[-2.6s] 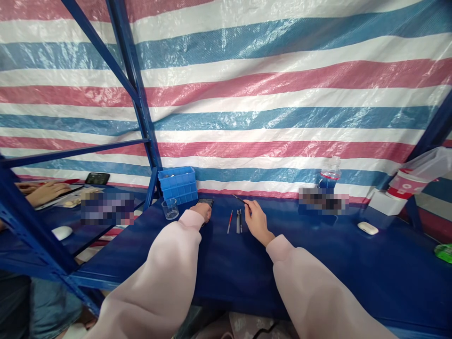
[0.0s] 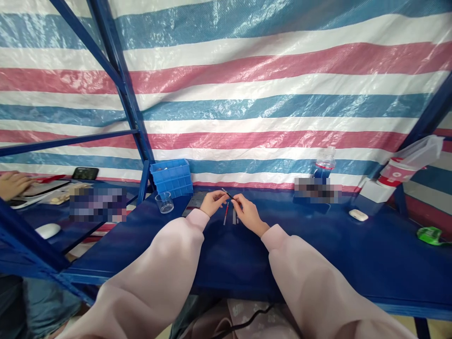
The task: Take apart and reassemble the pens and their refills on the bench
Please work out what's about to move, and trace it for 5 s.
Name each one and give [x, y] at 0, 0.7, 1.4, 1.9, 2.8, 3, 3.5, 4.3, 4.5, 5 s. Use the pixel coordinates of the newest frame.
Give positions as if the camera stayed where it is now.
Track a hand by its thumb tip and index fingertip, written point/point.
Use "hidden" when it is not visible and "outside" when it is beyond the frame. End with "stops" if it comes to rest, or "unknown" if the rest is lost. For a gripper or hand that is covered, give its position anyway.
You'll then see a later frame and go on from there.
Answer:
black pen refill: [230, 196] [219, 195] [218, 210] [220, 212] [224, 213] stops
left hand: [228, 196]/[228, 196] [223, 192]/[222, 199] [221, 203]/[217, 211] [222, 204]/[218, 210] [227, 202]/[221, 210] stops
right hand: [234, 201]/[232, 201] [251, 193]/[254, 184] unknown

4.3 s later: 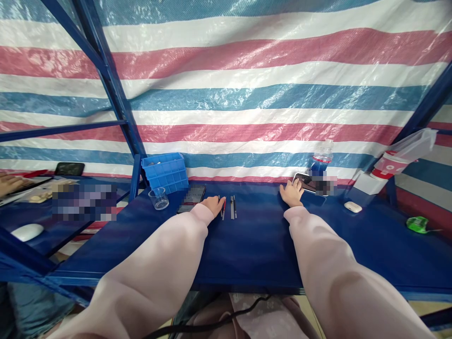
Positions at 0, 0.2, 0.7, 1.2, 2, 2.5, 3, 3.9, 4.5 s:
right hand: [282, 186]/[289, 182] [282, 186]/[288, 183] [284, 185]/[287, 182] [283, 184]/[287, 182] [278, 186]/[278, 184] [284, 188]/[286, 189] [285, 188]/[290, 188] [287, 188]/[294, 185] [290, 187]/[296, 185]

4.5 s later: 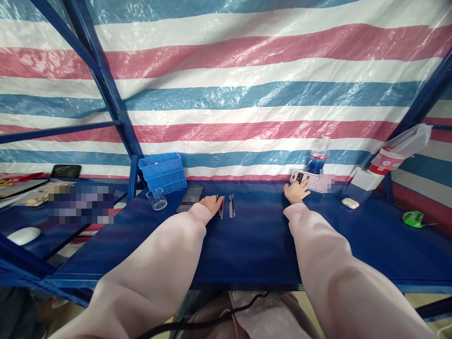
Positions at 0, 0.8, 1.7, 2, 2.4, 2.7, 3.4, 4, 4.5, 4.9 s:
black pen refill: [234, 205] [234, 205] [241, 196] [234, 189] [229, 192] [227, 192] [233, 191] [235, 190] [226, 191] [217, 200]
left hand: [223, 197]/[217, 204] [219, 200]/[216, 204] [221, 202]/[218, 204] [221, 196]/[220, 186] [223, 191]/[224, 184] [220, 184]/[219, 184] [205, 195]/[203, 196] [213, 186]/[211, 189] [230, 193]/[228, 198] [219, 196]/[216, 202]
right hand: [288, 185]/[294, 183] [241, 197]/[244, 199] [243, 203]/[244, 202] [238, 197]/[239, 197] [234, 198]/[234, 199] [234, 199]/[233, 199] [235, 197]/[237, 198] [235, 195]/[237, 197] [229, 199]/[231, 200] [234, 195]/[234, 197]

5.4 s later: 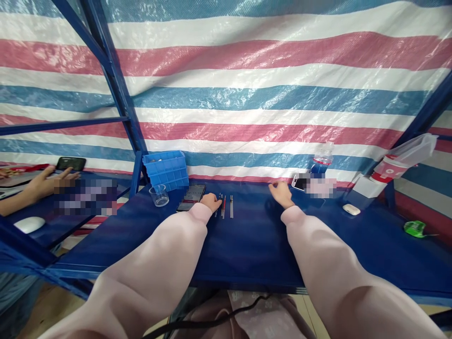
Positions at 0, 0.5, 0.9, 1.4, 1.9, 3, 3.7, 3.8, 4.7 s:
right hand: [271, 185]/[272, 185] [297, 190]/[301, 191] [296, 192]/[300, 194] [295, 192]/[300, 192] [297, 190]/[300, 191] [297, 191]/[300, 192] [296, 192]/[300, 191] [296, 192]/[301, 191] [247, 199]/[248, 201]

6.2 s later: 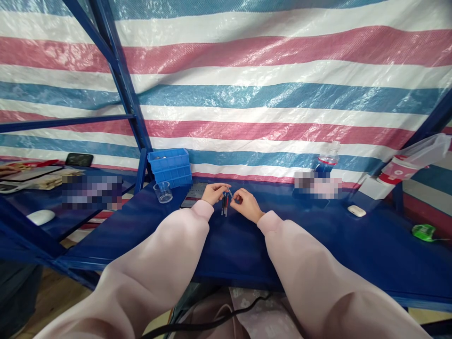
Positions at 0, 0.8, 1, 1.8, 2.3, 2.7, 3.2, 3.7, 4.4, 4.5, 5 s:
gray pen refill: [231, 195] [246, 192] [242, 193] [234, 194] [220, 190] [219, 200] [222, 205] stops
gray pen refill: [235, 205] [235, 205] [235, 205] [235, 205] [235, 205] [246, 205] [246, 200] [239, 188] [235, 189] stops
left hand: [229, 188]/[231, 187] [212, 198]/[209, 198] [215, 193]/[212, 193] [235, 197]/[234, 197] [221, 192]/[220, 196] [221, 201]/[219, 205] [223, 202]/[221, 206] [225, 189]/[223, 193] [230, 184]/[230, 182] [231, 186]/[231, 184] [214, 186]/[209, 188]
right hand: [233, 201]/[236, 201] [247, 188]/[247, 193] [243, 190]/[244, 194] [235, 192]/[234, 194] [240, 194]/[242, 192] [243, 202]/[248, 200] [245, 203]/[247, 203] [241, 193]/[242, 194] [236, 196]/[237, 197] stops

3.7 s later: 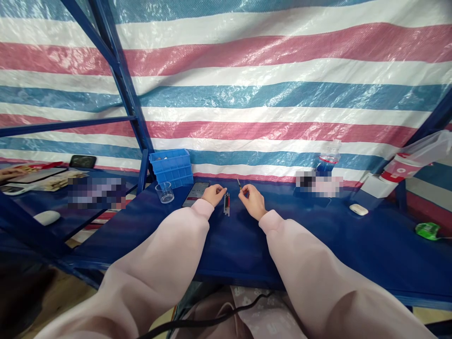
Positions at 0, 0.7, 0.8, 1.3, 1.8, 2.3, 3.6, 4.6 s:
gray pen refill: [240, 187] [236, 189] [235, 190] [236, 190] [237, 190] [244, 187] [219, 200] [221, 204]
left hand: [226, 189]/[225, 193] [231, 184]/[231, 182] [232, 185]/[232, 184] [215, 186]/[210, 188] [206, 205]/[204, 199] [240, 198]/[241, 193] [220, 203]/[219, 209] [221, 197]/[219, 202]
right hand: [242, 192]/[243, 193] [237, 196]/[238, 196] [236, 197]/[237, 198] [237, 196]/[238, 198] [238, 196]/[239, 198] [244, 190]/[243, 189] [295, 189]/[300, 182] [298, 182]/[301, 180]

